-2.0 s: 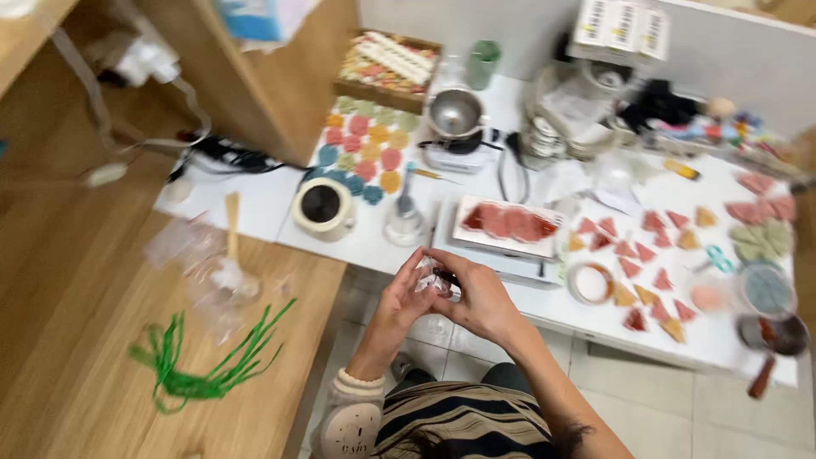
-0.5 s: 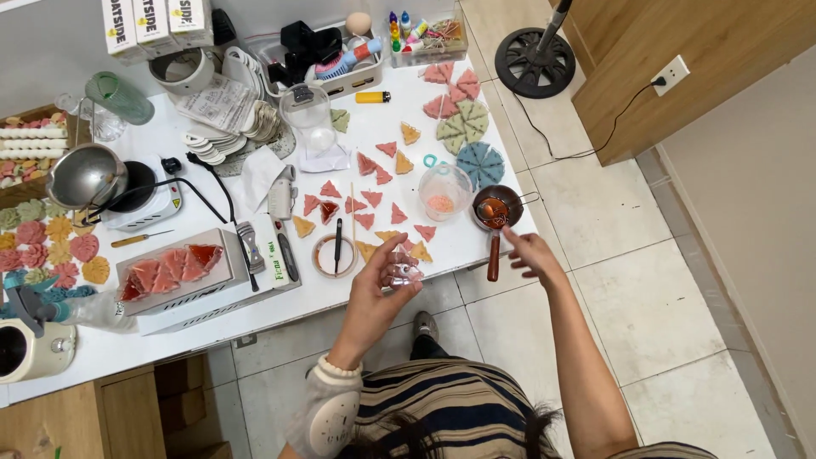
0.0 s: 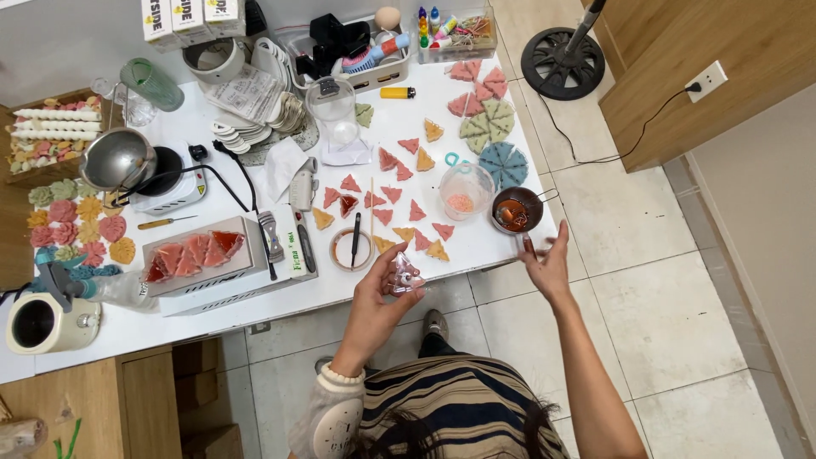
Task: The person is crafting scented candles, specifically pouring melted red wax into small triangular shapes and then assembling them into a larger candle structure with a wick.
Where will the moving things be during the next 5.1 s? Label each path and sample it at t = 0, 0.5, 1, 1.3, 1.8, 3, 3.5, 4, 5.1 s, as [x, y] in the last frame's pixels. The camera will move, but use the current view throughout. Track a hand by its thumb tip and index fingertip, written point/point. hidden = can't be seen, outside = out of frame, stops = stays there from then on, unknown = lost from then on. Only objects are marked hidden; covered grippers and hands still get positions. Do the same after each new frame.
clear triangular tree mold: [403, 275] [414, 276] [423, 272] [424, 266] [444, 256] [266, 250] [199, 237] [214, 220] [219, 210]
small steel saucepan with wooden handle: [516, 210] [516, 210] [515, 211] [517, 210] [523, 213] [310, 159] [225, 163] [244, 150] [237, 140]
left hand: [422, 294]/[407, 244] [432, 291]/[419, 244] [441, 290]/[431, 241] [442, 282]/[432, 236] [464, 273]/[457, 226] [283, 259]/[260, 236] [216, 248]/[193, 231] [226, 232]/[210, 214] [229, 219]/[213, 205]
right hand: [521, 253]/[566, 222] [538, 223]/[544, 210] [514, 233]/[552, 241] [531, 227]/[531, 248] [541, 229]/[545, 253] [322, 169]/[371, 179] [215, 172]/[265, 168] [236, 165]/[279, 159] [231, 156]/[268, 153]

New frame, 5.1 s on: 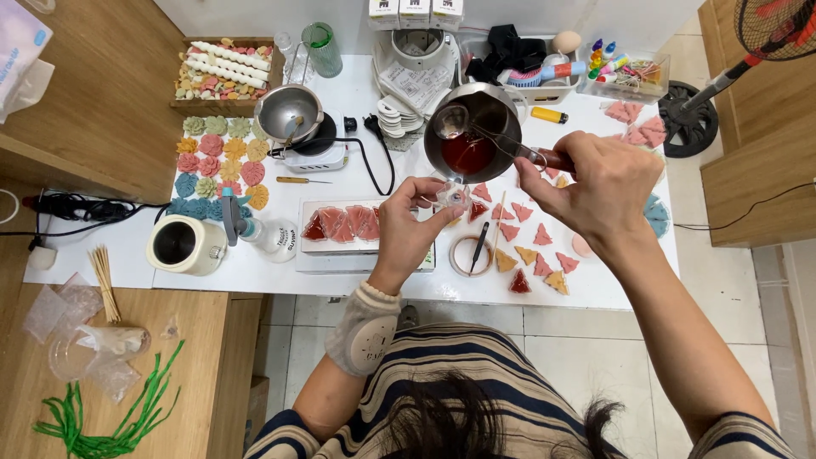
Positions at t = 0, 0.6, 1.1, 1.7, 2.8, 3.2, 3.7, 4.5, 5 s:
clear triangular tree mold: [451, 199] [459, 198] [459, 196] [465, 193] [456, 184] [453, 183] [425, 198] [468, 212] [627, 255]
small steel saucepan with wooden handle: [473, 135] [473, 137] [473, 133] [477, 130] [467, 118] [466, 117] [462, 108] [570, 212] [671, 297]
left hand: [462, 211]/[444, 192] [462, 213]/[447, 193] [463, 210]/[448, 193] [468, 207]/[454, 194] [450, 198]/[442, 186] [446, 198]/[439, 186] [420, 217]/[411, 206] [461, 230]/[455, 215] [609, 268]/[606, 252]
right hand: [519, 159]/[559, 166] [523, 163]/[566, 164] [523, 161]/[569, 165] [529, 161]/[579, 160] [521, 151]/[570, 153] [519, 147]/[567, 150] [512, 123]/[546, 135] [609, 236]/[611, 263] [705, 335]/[669, 347]

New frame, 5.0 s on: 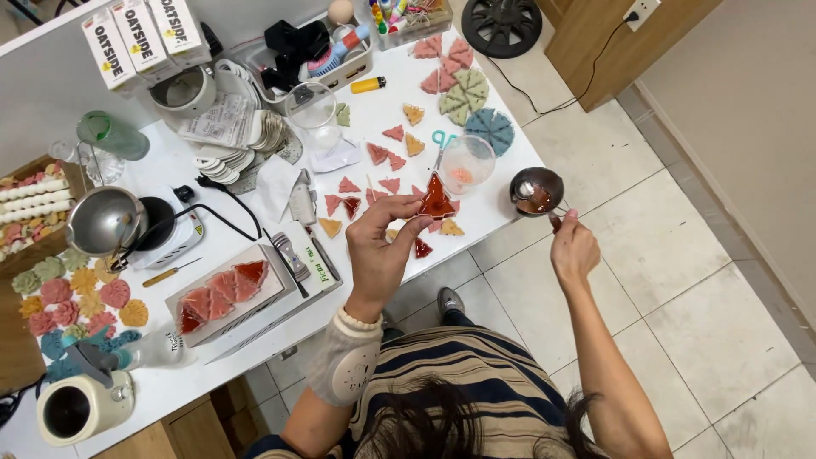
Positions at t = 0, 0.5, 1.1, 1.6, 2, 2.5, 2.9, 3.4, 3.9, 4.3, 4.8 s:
clear triangular tree mold: [436, 200] [429, 194] [320, 231] [218, 320] [180, 351] [184, 311] [204, 266] [220, 252] [222, 263] stops
small steel saucepan with wooden handle: [537, 193] [514, 173] stops
left hand: [428, 220]/[419, 207] [424, 215]/[413, 202] [331, 247]/[318, 238] [247, 326]/[233, 321] [214, 353]/[201, 348] [221, 333]/[191, 325] [263, 283]/[223, 266] [262, 284]/[230, 269] [261, 290]/[213, 273] [261, 290]/[218, 273] [259, 292]/[219, 275]
right hand: [573, 210]/[559, 233] [533, 199]/[526, 217] [368, 243]/[339, 173] [270, 312]/[216, 285] [234, 339]/[181, 318] [236, 304]/[187, 280] [244, 266]/[206, 242] [257, 249]/[215, 239] [254, 262]/[217, 261] [255, 259]/[218, 258] [257, 260]/[224, 249]

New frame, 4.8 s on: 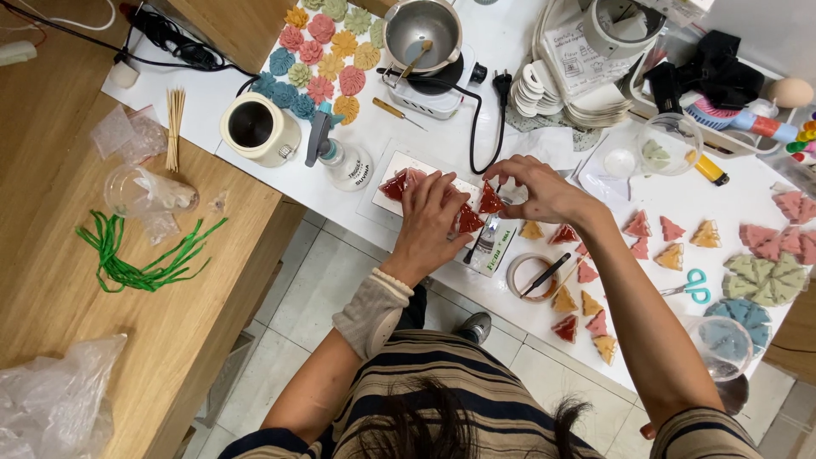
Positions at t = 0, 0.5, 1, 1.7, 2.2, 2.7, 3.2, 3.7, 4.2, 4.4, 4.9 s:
clear triangular tree mold: [490, 200] [485, 195] [484, 195] [484, 195] [487, 200] [482, 198] [473, 197] stops
black tweezers: [546, 273] [546, 273] [546, 273] [546, 273] [546, 273] [546, 273] [546, 273] [547, 275] [558, 266] [573, 244] [516, 202]
left hand: [471, 241]/[466, 197] [475, 240]/[463, 193] [458, 234]/[449, 194] [455, 237]/[447, 197] [460, 212]/[471, 190] [453, 209]/[479, 187] [449, 199]/[454, 185] [434, 210]/[450, 201] [400, 201]/[417, 190] [402, 199]/[423, 187] [396, 201]/[415, 185]
right hand: [500, 220]/[487, 179] [489, 223]/[499, 180] [499, 208]/[485, 178] [492, 213]/[503, 196] [511, 219]/[505, 207] [496, 223]/[498, 214] [562, 238]/[561, 229] [544, 266]/[552, 280] [550, 264]/[557, 276] [575, 236]/[568, 241] [506, 197]/[514, 201]

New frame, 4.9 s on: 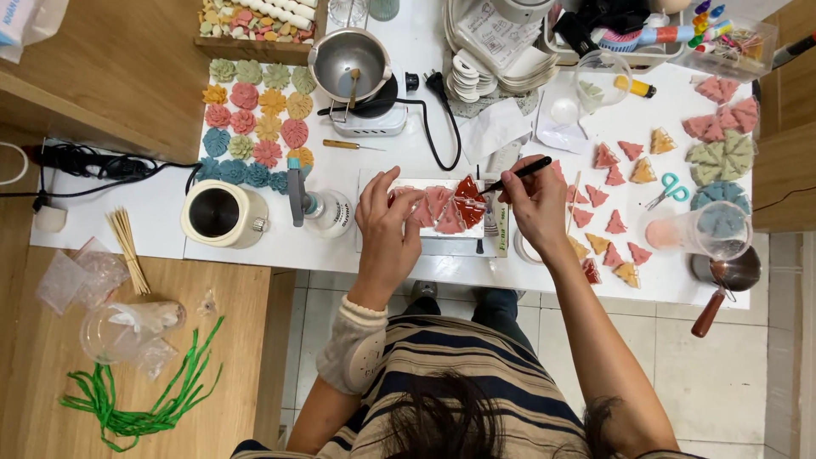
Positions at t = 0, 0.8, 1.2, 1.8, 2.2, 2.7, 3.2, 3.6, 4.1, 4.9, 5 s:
black tweezers: [516, 175] [518, 163] [508, 169] [567, 204] [583, 226] [514, 216] [481, 208] [482, 218] stops
left hand: [410, 219]/[422, 197] [412, 203]/[419, 182] [420, 201]/[424, 181] [358, 214]/[367, 195] [375, 226]/[379, 207] [399, 220]/[406, 203] [391, 229]/[396, 213] [406, 223]/[413, 207] [418, 216]/[430, 202] [344, 432]/[335, 417] [321, 415]/[308, 403]
right hand: [506, 174]/[514, 174] [508, 160]/[514, 161] [494, 167]/[505, 168] [569, 194]/[565, 197] [595, 220]/[578, 223] [522, 228]/[523, 228] [488, 213]/[494, 219] [507, 217]/[511, 225] [545, 231]/[542, 241] [485, 216]/[489, 206] [486, 211]/[491, 206]

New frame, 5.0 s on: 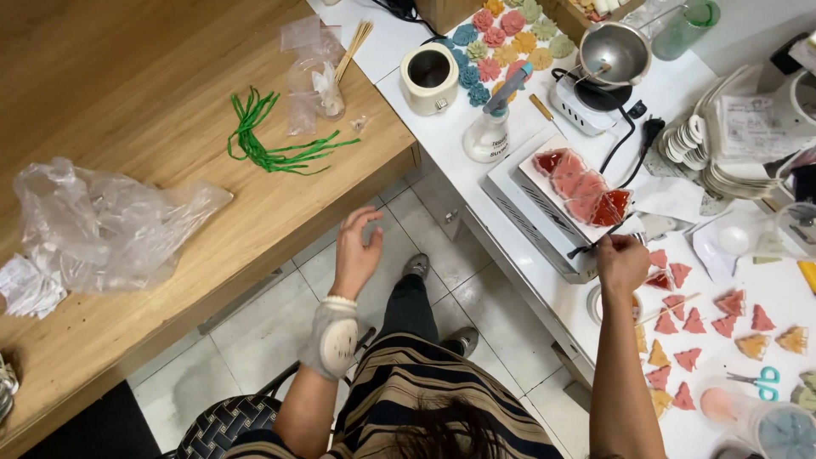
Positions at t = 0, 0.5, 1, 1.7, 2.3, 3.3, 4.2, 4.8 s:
clear triangular tree mold: [360, 124] [356, 128] [420, 99] [666, 351] outside outside outside outside
left hand: [379, 233]/[381, 217] [362, 140]/[350, 110] [418, 104]/[412, 74] [680, 382]/[723, 357] outside outside outside outside
right hand: [606, 238]/[611, 241] [618, 250]/[615, 251] [623, 272]/[620, 275] outside outside outside outside outside

